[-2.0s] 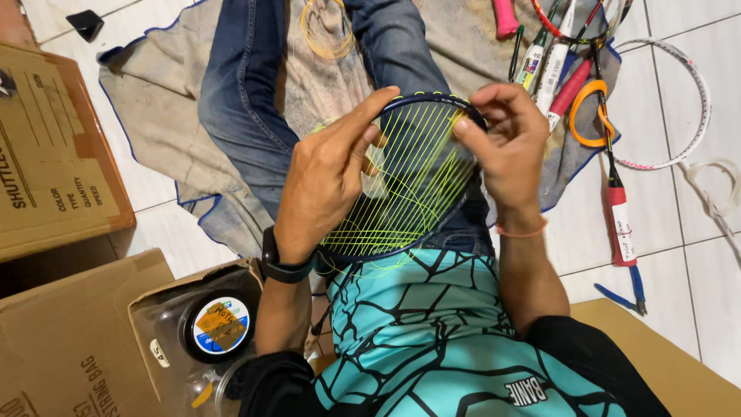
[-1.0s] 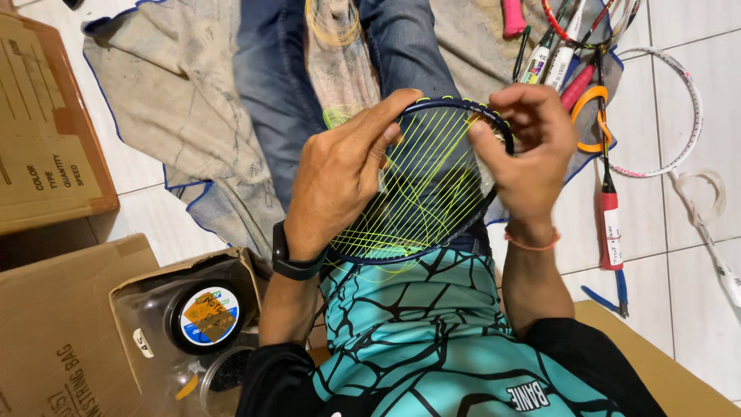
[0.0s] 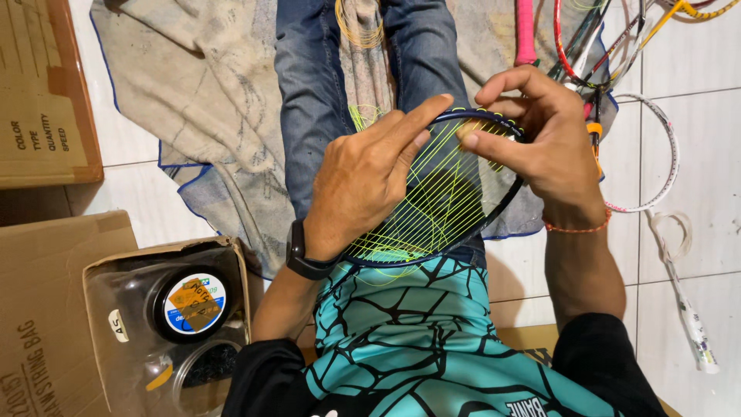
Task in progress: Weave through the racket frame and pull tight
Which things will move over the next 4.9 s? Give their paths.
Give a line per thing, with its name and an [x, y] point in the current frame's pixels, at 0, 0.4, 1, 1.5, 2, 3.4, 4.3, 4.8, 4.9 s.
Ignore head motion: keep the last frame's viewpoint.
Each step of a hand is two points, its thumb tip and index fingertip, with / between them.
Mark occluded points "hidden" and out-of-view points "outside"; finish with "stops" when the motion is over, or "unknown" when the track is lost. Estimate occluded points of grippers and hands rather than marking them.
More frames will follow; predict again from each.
dark blue badminton racket: [433, 189] [433, 188] [421, 185] [415, 188] [411, 187] [387, 180] [447, 113] [197, 83] [360, 49]
neon yellow racket string: [440, 206] [432, 207] [420, 206] [407, 208] [394, 200] [319, 220] [304, 219] [353, 92] [310, 102]
left hand: [421, 139]/[447, 97] [430, 139]/[444, 117] [399, 142]/[406, 123] [384, 143]/[390, 133] [366, 150]/[377, 141] [304, 214]/[315, 197] [367, 210]/[391, 260] [282, 179]/[303, 170] [357, 196]/[377, 176]
right hand: [462, 136]/[485, 101] [457, 144]/[471, 92] [431, 130]/[426, 80] [397, 142]/[381, 79] [404, 147]/[357, 79] [330, 211]/[336, 214] [402, 217]/[394, 211] [573, 136]/[561, 117] [556, 109]/[539, 95]

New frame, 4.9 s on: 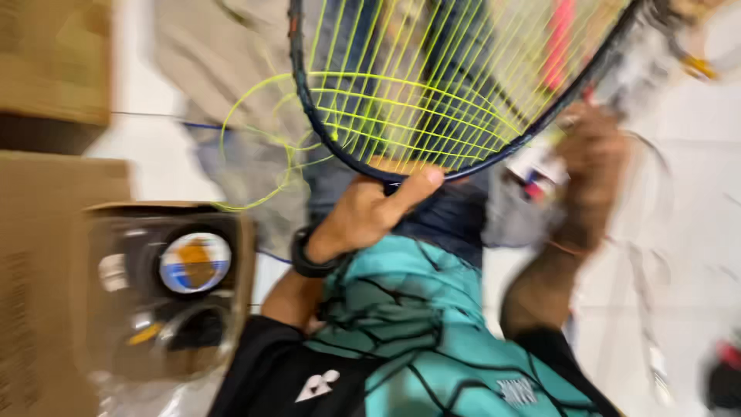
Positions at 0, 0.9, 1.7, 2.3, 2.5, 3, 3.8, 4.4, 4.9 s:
dark blue badminton racket: [446, 58] [238, 62] [454, 66] [344, 48] [348, 60] [487, 59] [536, 66] [560, 67] [559, 72]
neon yellow racket string: [370, 98] [371, 102] [400, 100] [381, 83] [382, 86] [380, 125] [382, 195] [401, 160] [397, 132]
left hand: [413, 188]/[427, 176] [334, 154]/[365, 142] [407, 187]/[433, 172] [358, 205]/[392, 164] [401, 163]/[418, 167] [466, 177]/[469, 173] [477, 177]/[457, 199] [379, 136]/[363, 102] [377, 130]/[377, 136]
right hand: [601, 149]/[583, 135] [589, 145]/[591, 143] [579, 127]/[573, 159] [596, 151]/[600, 167] [577, 147]/[572, 162] [536, 135]/[516, 160] [543, 138]/[521, 173] [564, 159]/[535, 140] [559, 168]/[535, 197]

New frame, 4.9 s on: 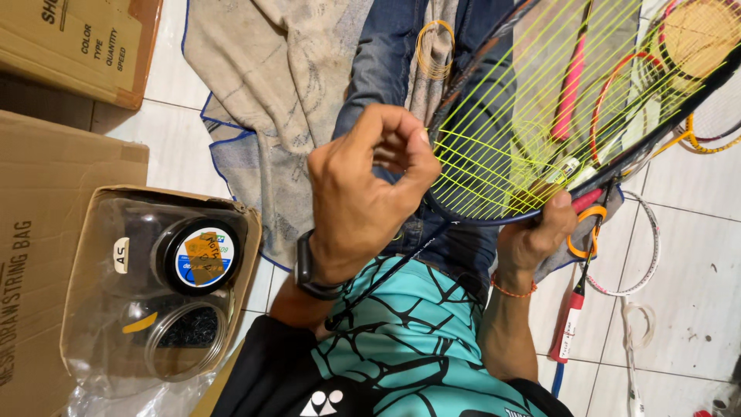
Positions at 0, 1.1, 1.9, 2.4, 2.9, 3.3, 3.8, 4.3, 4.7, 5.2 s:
dark blue badminton racket: [573, 104] [512, 106] [443, 67] [444, 83] [448, 87] [448, 88] [452, 89] [467, 89] [463, 88] [479, 96]
neon yellow racket string: [438, 139] [487, 179] [498, 189] [519, 190] [518, 191] [518, 192] [521, 193] [521, 181] [512, 182] [514, 180]
left hand: [418, 135]/[417, 141] [468, 213]/[457, 218] [440, 190]/[452, 179] [425, 210]/[436, 213] [420, 217]/[433, 222] [420, 215]/[434, 222] [421, 217]/[435, 223] [436, 221]/[446, 226] [439, 217]/[449, 223] [443, 217]/[455, 221]
right hand: [564, 194]/[539, 219] [525, 198]/[514, 233] [546, 201]/[521, 193] [535, 197]/[533, 193] [543, 200]/[533, 199] [544, 201]/[534, 200] [544, 203]/[534, 201] [547, 196]/[522, 157] [538, 188]/[530, 155] [529, 188]/[542, 161]

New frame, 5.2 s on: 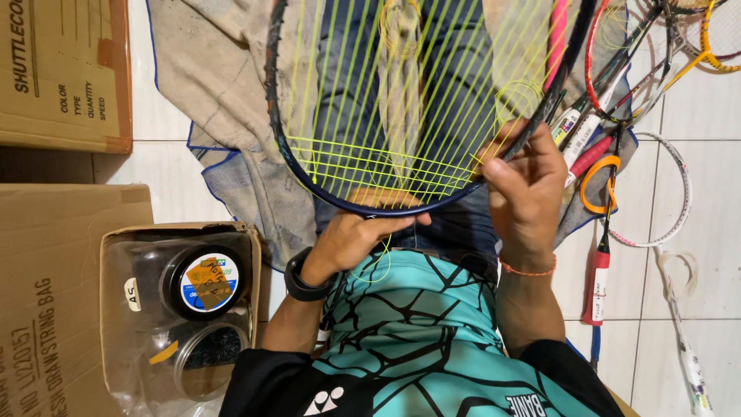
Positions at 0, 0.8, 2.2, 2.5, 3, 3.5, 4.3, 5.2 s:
dark blue badminton racket: [423, 81] [441, 155] [485, 180] [482, 180] [479, 179] [475, 179] [470, 177] [460, 174]
neon yellow racket string: [480, 160] [505, 160] [501, 189] [499, 190] [495, 187] [490, 187] [478, 187] [458, 177]
left hand: [410, 214]/[425, 214] [405, 262]/[418, 260] [488, 123]/[536, 99] [484, 121]/[534, 98] [487, 120]/[526, 99] [486, 119]/[517, 97] [475, 123]/[496, 100] [449, 135]/[463, 111]
right hand: [495, 167]/[508, 134] [544, 138]/[574, 114] [545, 164]/[562, 148] [542, 154]/[566, 134] [537, 140]/[561, 123] [526, 132]/[545, 111] [500, 130]/[521, 89] [471, 127]/[468, 75]

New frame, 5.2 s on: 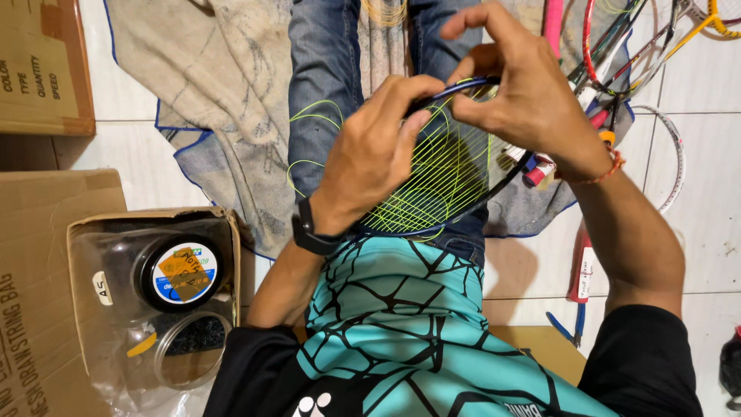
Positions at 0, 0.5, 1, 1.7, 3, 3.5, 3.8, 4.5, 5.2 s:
dark blue badminton racket: [440, 160] [405, 170] [418, 163] [421, 162] [419, 161] [419, 160] [417, 163] [220, 42] [104, 29]
neon yellow racket string: [438, 162] [371, 157] [346, 174] [344, 181] [341, 180] [342, 180] [322, 172] [398, 56] [348, 36]
left hand: [428, 116]/[442, 89] [354, 152]/[359, 152] [337, 169]/[339, 163] [334, 179]/[340, 161] [333, 180]/[337, 161] [332, 178]/[337, 161] [306, 159]/[313, 155] [299, 168]/[331, 160] [290, 147]/[312, 132]
right hand: [453, 105]/[449, 46] [414, 128]/[416, 120] [361, 167]/[368, 174] [361, 176]/[366, 184] [356, 174]/[362, 180] [352, 170]/[360, 180] [324, 185]/[340, 143] [606, 115]/[592, 122] [613, 99]/[620, 104]

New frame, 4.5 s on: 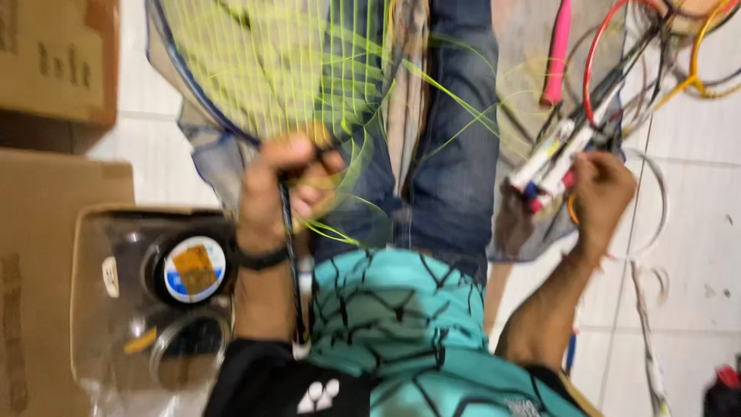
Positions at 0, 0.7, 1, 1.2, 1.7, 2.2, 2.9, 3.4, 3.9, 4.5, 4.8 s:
dark blue badminton racket: [278, 46] [184, 23] [143, 21] [440, 74] [200, 41] [446, 62] [467, 11] [456, 33] [402, 41] [398, 53] [408, 54]
neon yellow racket string: [417, 79] [370, 56] [360, 56] [391, 101] [343, 79] [410, 94] [460, 124] [441, 205] [484, 157] [491, 165] [496, 166]
left hand: [332, 166]/[361, 162] [330, 145]/[347, 135] [295, 172]/[300, 161] [415, 182]/[430, 171] [345, 138]/[355, 167] [420, 174]/[435, 171] [442, 167]/[448, 159] [450, 191]/[457, 177] [413, 200]/[420, 190] [409, 211]/[415, 201] [413, 214]/[419, 203]
right hand: [601, 146]/[588, 152] [606, 133]/[612, 139] [595, 119]/[593, 140] [568, 141]/[565, 158] [577, 147]/[585, 150] [555, 144]/[550, 170] [564, 131]/[551, 122] [443, 202]/[453, 220] [536, 177]/[518, 169] [506, 180]/[495, 179] [507, 178]/[494, 178]

